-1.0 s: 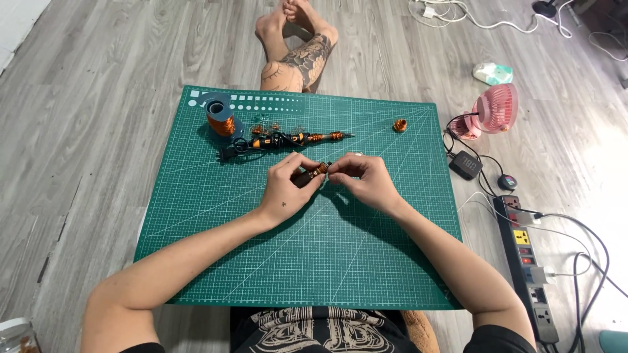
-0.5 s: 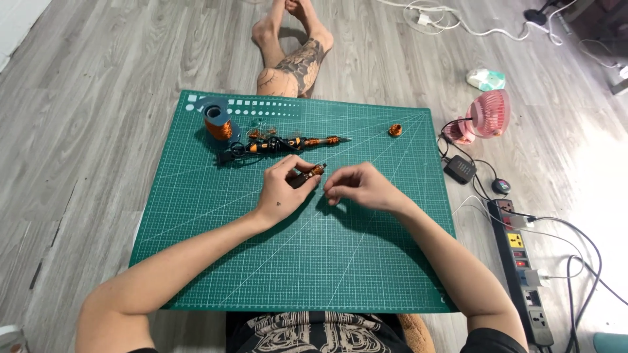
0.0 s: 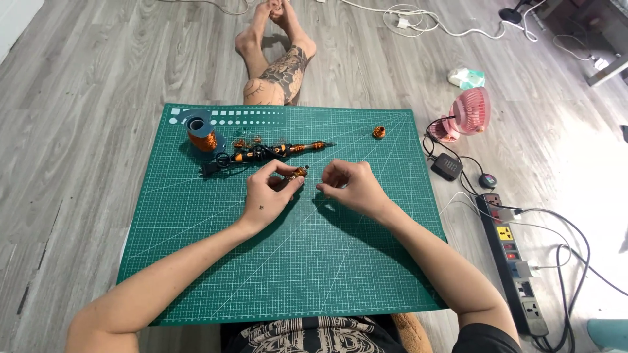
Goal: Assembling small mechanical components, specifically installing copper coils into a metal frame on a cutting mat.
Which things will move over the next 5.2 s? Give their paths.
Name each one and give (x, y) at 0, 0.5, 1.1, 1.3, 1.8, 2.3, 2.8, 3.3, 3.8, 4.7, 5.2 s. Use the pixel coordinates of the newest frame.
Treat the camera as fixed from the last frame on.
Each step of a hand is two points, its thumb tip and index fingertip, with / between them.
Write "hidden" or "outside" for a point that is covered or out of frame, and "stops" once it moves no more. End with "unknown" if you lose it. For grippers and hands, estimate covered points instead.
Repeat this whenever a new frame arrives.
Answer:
black cylindrical motor part with copper coils: (292, 176) (289, 173) (282, 178) (284, 183) (311, 217) (307, 206) (309, 216) (309, 209) (297, 184) (305, 201) (308, 199)
left hand: (301, 180)/(297, 171) (295, 174)/(293, 167) (290, 165)/(289, 165) (291, 169)/(292, 173) (317, 228)/(321, 201) (317, 214)/(321, 195) (319, 227)/(322, 186) (322, 221)/(321, 205) (303, 182)/(302, 176) (312, 205)/(311, 196) (313, 205)/(314, 195)
right hand: (321, 189)/(321, 185) (319, 192)/(313, 191) (325, 193)/(313, 191) (330, 189)/(317, 189) (327, 177)/(316, 174) (326, 172)/(321, 179) (328, 176)/(317, 170) (326, 169)/(317, 170) (324, 194)/(319, 194) (432, 245)/(454, 225) (412, 225)/(434, 202)

